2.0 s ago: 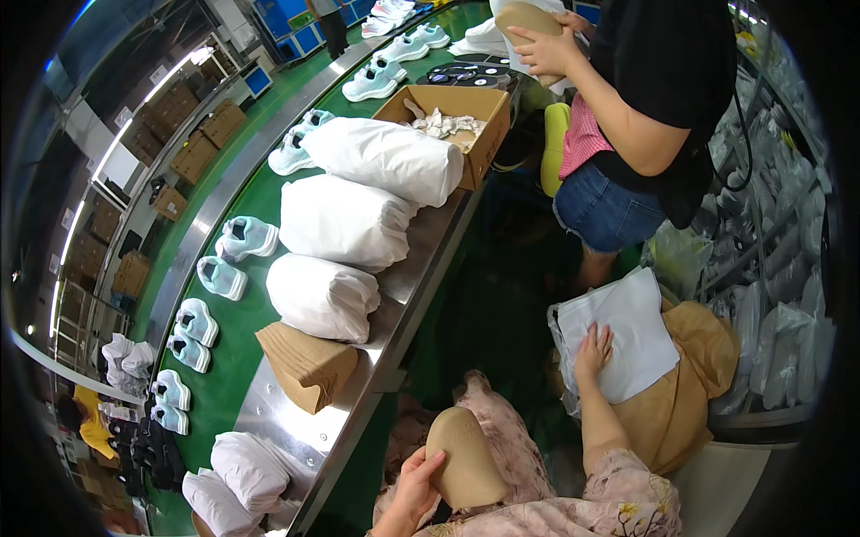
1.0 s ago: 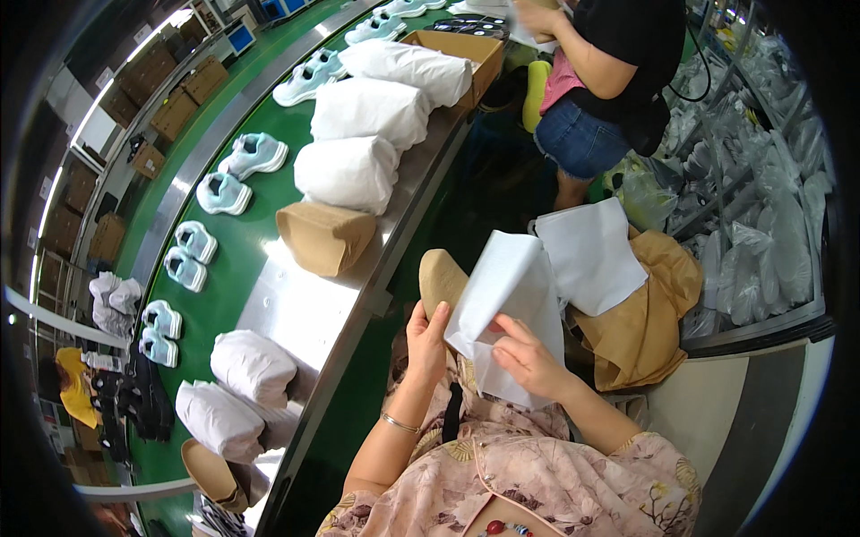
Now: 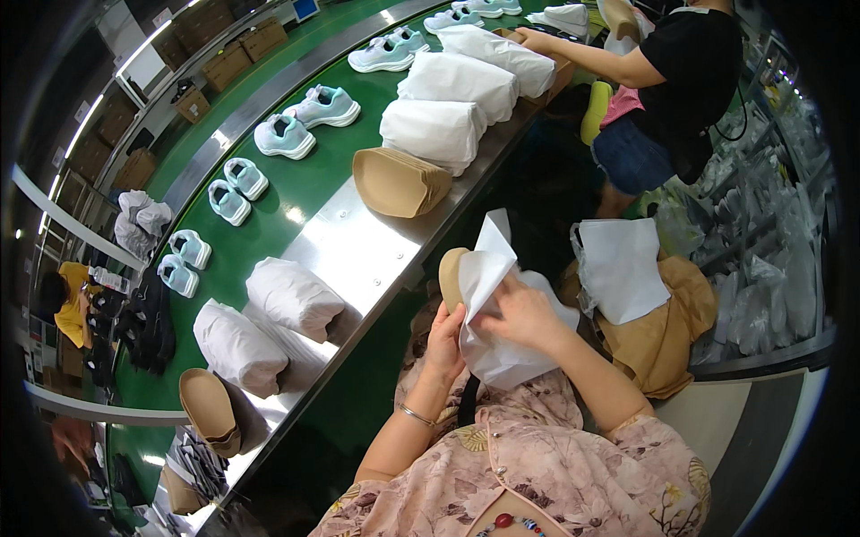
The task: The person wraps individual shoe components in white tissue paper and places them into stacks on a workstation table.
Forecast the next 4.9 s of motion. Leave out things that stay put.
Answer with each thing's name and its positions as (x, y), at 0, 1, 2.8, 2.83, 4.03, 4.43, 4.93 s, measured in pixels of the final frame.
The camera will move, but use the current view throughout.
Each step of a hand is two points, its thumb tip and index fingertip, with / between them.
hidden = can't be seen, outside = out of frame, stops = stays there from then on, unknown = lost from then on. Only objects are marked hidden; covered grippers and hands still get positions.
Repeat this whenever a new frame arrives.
white tissue paper sheet: (504, 302) (513, 337) (508, 306) (508, 307) (494, 289) (506, 311) (515, 315)
left hand: (461, 306)/(464, 289) (467, 302)/(473, 303) (443, 279)/(480, 273) (441, 278)/(477, 272) (456, 300)/(457, 283) (465, 307)/(476, 304) (460, 299)/(469, 296)
right hand: (482, 321)/(492, 281) (529, 365)/(551, 334) (515, 306)/(512, 253) (513, 305)/(510, 254) (514, 323)/(537, 277) (512, 314)/(529, 270) (503, 277)/(502, 255)

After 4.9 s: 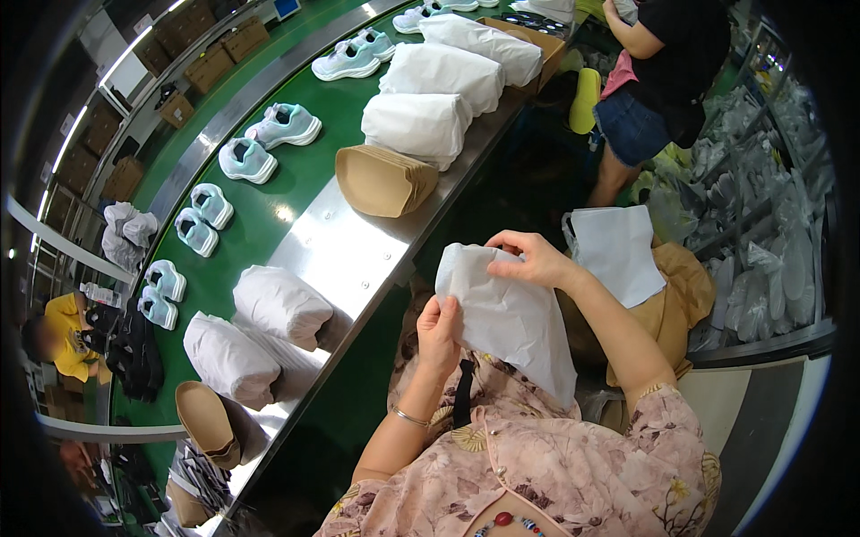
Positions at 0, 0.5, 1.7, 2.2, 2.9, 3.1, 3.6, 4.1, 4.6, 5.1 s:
white tissue paper sheet: (508, 313) (521, 310) (504, 326) (498, 324) (498, 328) (501, 301) (486, 273) (464, 323) (468, 314) (477, 317)
left hand: (450, 298)/(459, 295) (445, 296)/(455, 299) (457, 290)/(455, 282) (422, 280)/(427, 265) (445, 280)/(440, 263) (456, 293)/(454, 276) (445, 296)/(424, 282) (417, 308)/(457, 283) (413, 311)/(463, 284) (446, 335)/(480, 301)
right hand: (494, 274)/(492, 251) (498, 278)/(499, 271) (501, 271)/(481, 278) (528, 281)/(530, 278) (492, 339)/(481, 257) (501, 318)/(505, 236) (488, 308)/(516, 230) (496, 284)/(479, 274) (501, 280)/(485, 283) (505, 274)/(480, 258)

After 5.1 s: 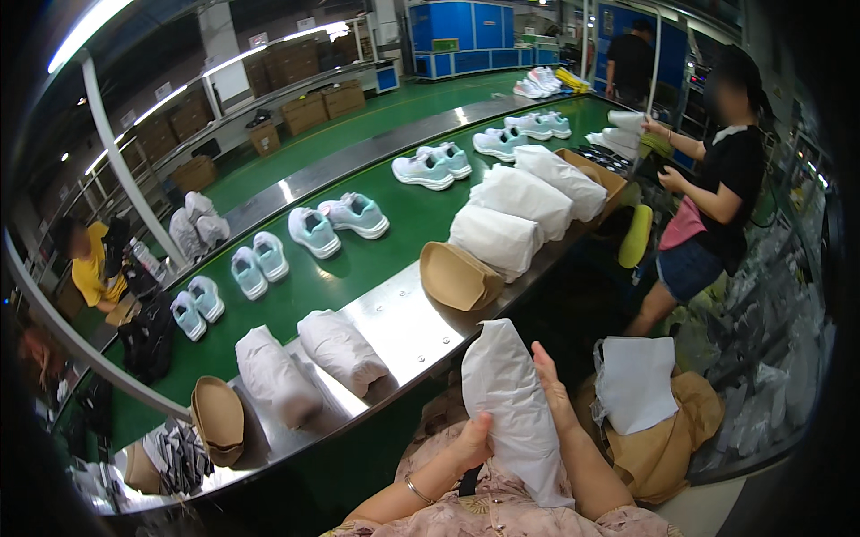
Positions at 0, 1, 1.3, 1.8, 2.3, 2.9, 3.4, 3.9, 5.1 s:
white tissue paper sheet: (511, 405) (486, 368) (478, 363) (469, 365) (488, 381) (466, 372) (480, 373) (348, 419) (288, 360)
left hand: (484, 412)/(514, 395) (452, 376)/(508, 358) (452, 388)/(519, 355) (473, 416)/(493, 364) (490, 430)/(505, 381) (485, 412)/(492, 377) (454, 418)/(394, 373) (256, 389)/(284, 364) (234, 350)/(266, 339)
right hand: (543, 373)/(524, 358) (530, 417)/(540, 387) (535, 407)/(519, 395) (532, 399)/(535, 369) (545, 377)/(512, 377) (558, 410)/(551, 364) (509, 431)/(555, 374) (401, 462)/(424, 395) (297, 391)/(329, 348)

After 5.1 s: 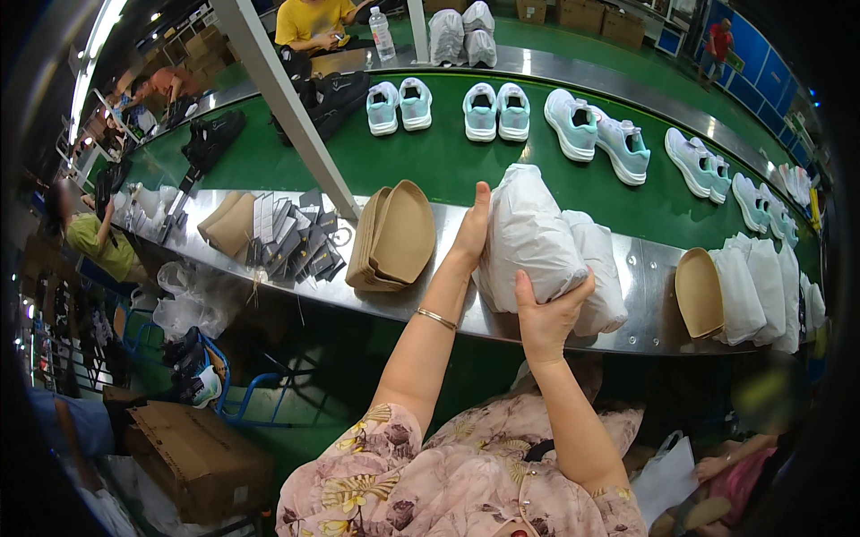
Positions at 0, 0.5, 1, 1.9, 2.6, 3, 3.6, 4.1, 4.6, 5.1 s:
brown cardboard shoe insert: (404, 231) (404, 231) (404, 231) (513, 266) (666, 449) (644, 446) (647, 437) (656, 443) (667, 414) (660, 409)
white tissue paper sheet: hidden hidden hidden (660, 488) (660, 488) (660, 488) (660, 488) (659, 477) (651, 468) (645, 458)
left hand: (477, 180)/(503, 191) (470, 207)/(450, 182) (382, 235)/(370, 211) (358, 246)/(353, 226) (656, 433)/(660, 432) (639, 431)/(638, 429) (642, 426)/(638, 424) (651, 432)/(650, 429) (639, 433)/(644, 427) (632, 437)/(642, 425)
right hand: (519, 274)/(586, 262) (531, 286)/(600, 264) (436, 317)/(442, 289) (565, 298)/(550, 274) (658, 466)/(655, 458) (651, 466)/(656, 473) (642, 463)/(652, 466) (655, 479)/(656, 472) (625, 479)/(625, 472) (657, 435)/(688, 418)

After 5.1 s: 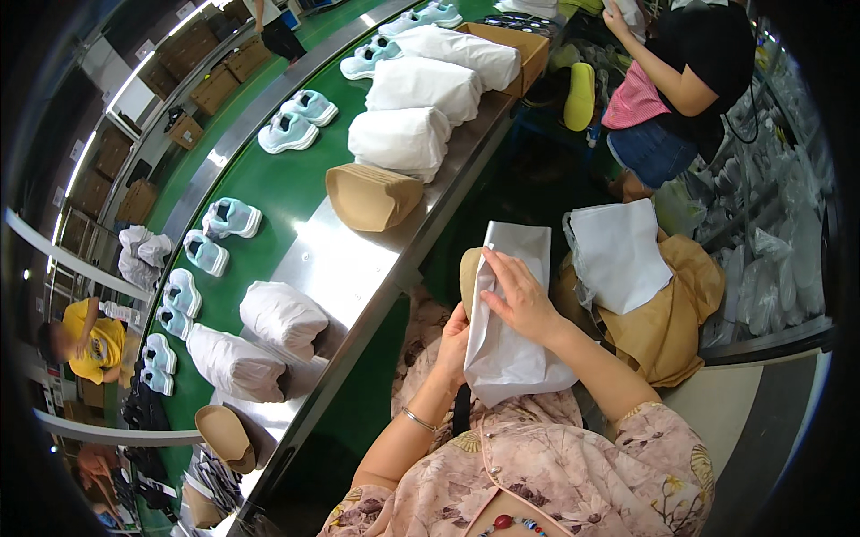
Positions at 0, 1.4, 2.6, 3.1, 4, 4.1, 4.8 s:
brown cardboard shoe insert: (470, 275) hidden (433, 291) (430, 295) hidden hidden hidden
white tissue paper sheet: (512, 315) (479, 330) (476, 327) (470, 333) (458, 307) (460, 299) (452, 318)
left hand: (484, 316)/(484, 297) (469, 337)/(472, 319) (457, 342)/(450, 320) (453, 343)/(450, 319) (392, 292)/(396, 291) (386, 295)/(388, 292) (432, 319)/(428, 304)
right hand: (490, 294)/(489, 253) (474, 286)/(494, 244) (435, 338)/(447, 271) (444, 340)/(450, 286) (456, 334)/(467, 268) (457, 329)/(471, 262) (461, 304)/(460, 277)

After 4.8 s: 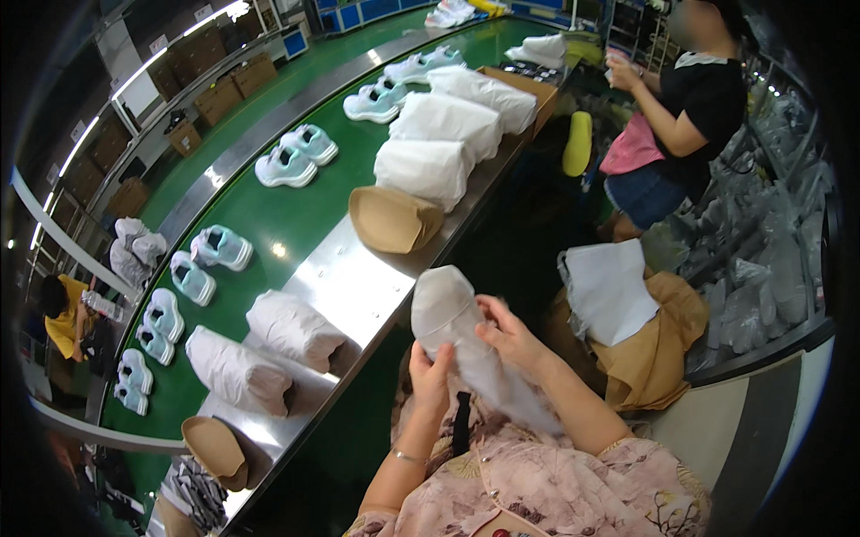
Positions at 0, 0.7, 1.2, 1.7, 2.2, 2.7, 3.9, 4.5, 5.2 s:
white tissue paper sheet: (465, 342) (463, 356) (462, 360) (446, 343) (424, 304) (397, 306) (417, 327) (393, 330) (244, 346)
left hand: (445, 344)/(439, 330) (417, 351)/(457, 333) (438, 389)/(462, 342) (434, 355)/(434, 322) (408, 305)/(424, 286) (388, 327)/(416, 294) (445, 377)/(438, 325) (387, 368)/(291, 353) (163, 362)/(180, 344)
right hand: (476, 329)/(472, 305) (486, 332)/(467, 333) (492, 326)/(460, 310) (535, 370)/(494, 313) (483, 341)/(505, 316) (461, 331)/(466, 314) (501, 312)/(476, 307) (467, 364)/(483, 339) (275, 378)/(287, 314)

